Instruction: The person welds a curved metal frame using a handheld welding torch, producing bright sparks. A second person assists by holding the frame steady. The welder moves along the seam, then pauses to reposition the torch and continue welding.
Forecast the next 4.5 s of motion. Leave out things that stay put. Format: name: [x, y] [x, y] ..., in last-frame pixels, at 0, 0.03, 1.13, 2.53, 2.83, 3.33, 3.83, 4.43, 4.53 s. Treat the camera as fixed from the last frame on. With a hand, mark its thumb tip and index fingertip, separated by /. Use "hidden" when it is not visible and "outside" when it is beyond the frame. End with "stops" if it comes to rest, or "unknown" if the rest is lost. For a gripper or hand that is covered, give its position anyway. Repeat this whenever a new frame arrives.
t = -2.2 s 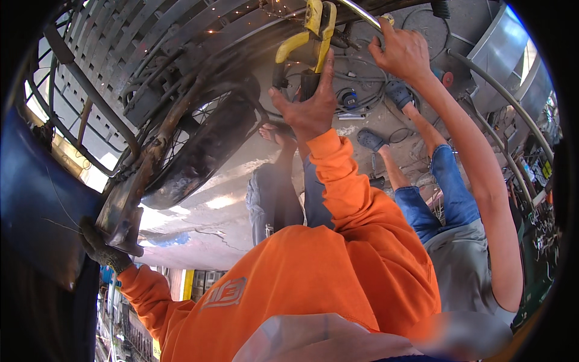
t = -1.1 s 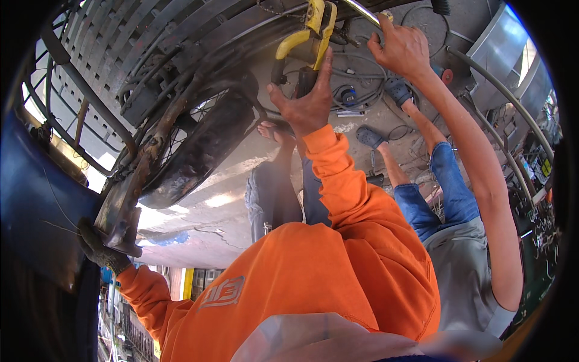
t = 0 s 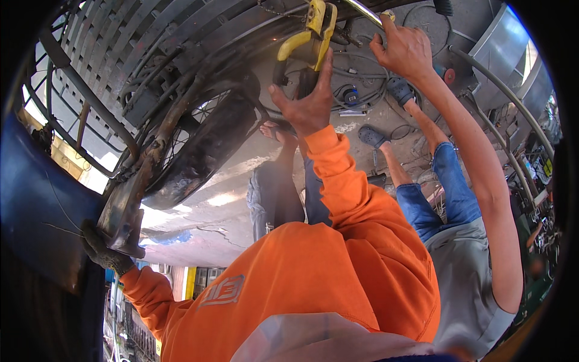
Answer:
yellow welding electrode holder: [313, 45] [313, 45] [301, 55] [310, 48] stops
left hand: [117, 223]/[85, 222] [117, 223]/[85, 222] [104, 223]/[87, 222] [110, 221]/[85, 220] [108, 222]/[84, 220] [97, 224]/[86, 221] stops
right hand: [275, 87]/[330, 49] [276, 88]/[330, 50] [289, 92]/[310, 60] [298, 82]/[326, 53] [296, 83]/[326, 53] [300, 82]/[327, 53] stops

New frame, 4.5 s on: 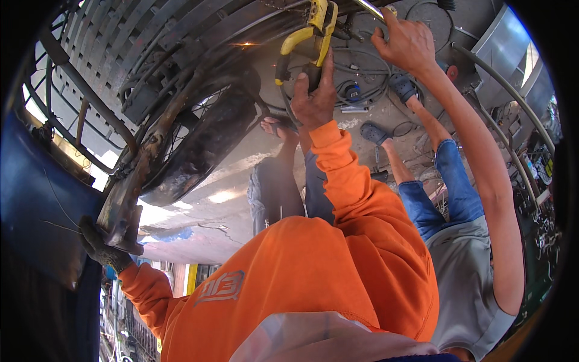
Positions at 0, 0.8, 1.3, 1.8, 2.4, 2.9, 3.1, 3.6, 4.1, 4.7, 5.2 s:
yellow welding electrode holder: [315, 42] [313, 39] [313, 39] [316, 40] [316, 34] [308, 27] [308, 25] stops
right hand: [304, 76]/[328, 47] [303, 74]/[327, 47] [303, 76]/[328, 47] [305, 77]/[329, 47] [301, 71]/[332, 41] [296, 63]/[329, 32] [295, 61]/[326, 31] [295, 60]/[329, 30] [296, 56]/[323, 28] stops

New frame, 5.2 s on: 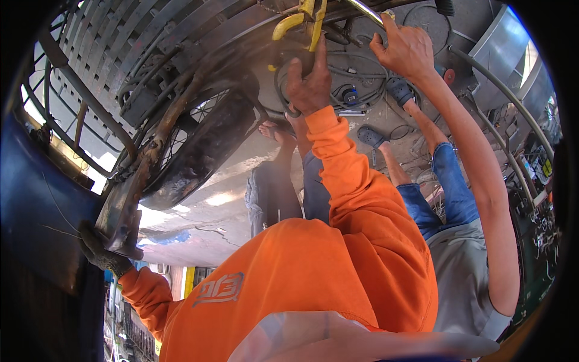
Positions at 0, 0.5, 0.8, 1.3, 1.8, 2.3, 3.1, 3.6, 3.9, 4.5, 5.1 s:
yellow welding electrode holder: [306, 27] [308, 30] [306, 28] [308, 31] [303, 31] [286, 44] [291, 36] [294, 34] [295, 35] [298, 31] [302, 32]
left hand: [97, 226]/[82, 224] [90, 229]/[83, 221] [94, 226]/[84, 221] [84, 233]/[84, 221] [86, 232]/[85, 221] [96, 229]/[83, 224] [87, 230]/[82, 223] [85, 232]/[85, 224] [110, 228]/[86, 225] [101, 229]/[80, 226] [100, 229]/[82, 226]
right hand: [292, 63]/[323, 34] [294, 66]/[323, 37] [292, 63]/[322, 34] [294, 67]/[325, 38] [290, 69]/[317, 34] [282, 83]/[305, 48] [285, 74]/[309, 41] [286, 72]/[312, 41] [287, 73]/[312, 41] [289, 68]/[315, 37] [291, 69]/[318, 38]

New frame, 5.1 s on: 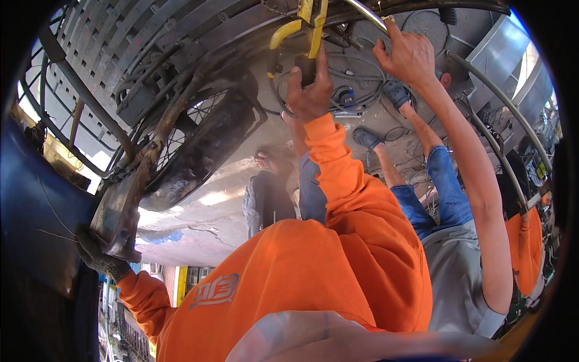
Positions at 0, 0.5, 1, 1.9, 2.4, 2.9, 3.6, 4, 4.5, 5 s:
yellow welding electrode holder: [306, 34] [301, 32] [306, 35] [304, 30] [301, 28] [303, 30] [311, 45] [330, 109] [347, 154] [350, 192]
thin spare welding rods: [74, 239] [75, 239] [75, 238] [75, 239] [74, 239] [74, 239] [72, 236] [65, 226] [75, 242] [256, 168]
left hand: [96, 231]/[77, 227] [93, 233]/[78, 226] [95, 230]/[77, 227] [96, 232]/[77, 226] [94, 233]/[78, 227] [88, 235]/[79, 229] [87, 230]/[77, 225] [75, 220]/[73, 211] [86, 238]/[71, 228] [263, 174]/[254, 164]
right hand: [293, 71]/[321, 41] [290, 70]/[315, 40] [293, 72]/[321, 43] [293, 67]/[318, 37] [290, 65]/[315, 36] [292, 66]/[318, 37] [295, 82]/[320, 53] [310, 134]/[335, 113] [328, 173]/[341, 158] [343, 202]/[335, 190]

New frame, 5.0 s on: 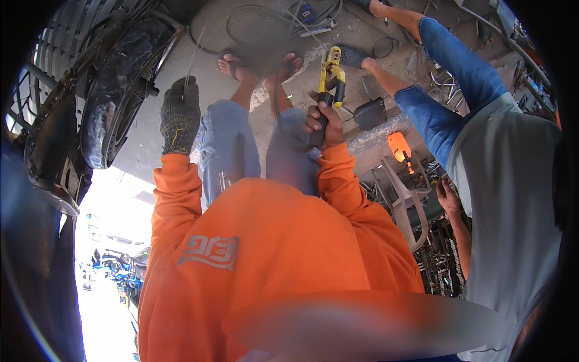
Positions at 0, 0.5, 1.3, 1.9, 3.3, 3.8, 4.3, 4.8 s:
yellow welding electrode holder: [328, 89] [346, 63] [331, 69] [328, 68] [305, 60] [304, 62] [325, 120] [327, 172]
thin spare welding rods: [187, 81] [206, 118] [194, 26] outside outside outside [194, 43] [199, 86]
ground clamp with cable: outside outside outside outside outside outside [224, 42] [230, 82]
left hand: [192, 83]/[188, 81] [210, 123]/[209, 125] [211, 72]/[212, 76] outside outside outside [227, 46]/[239, 53] [227, 90]/[235, 95]
right hand: [322, 104]/[309, 94] [338, 93]/[342, 84] [326, 96]/[333, 89] [313, 91]/[321, 88] [293, 86]/[302, 82] [290, 90]/[299, 87] [312, 142]/[323, 135] [321, 188]/[329, 181]

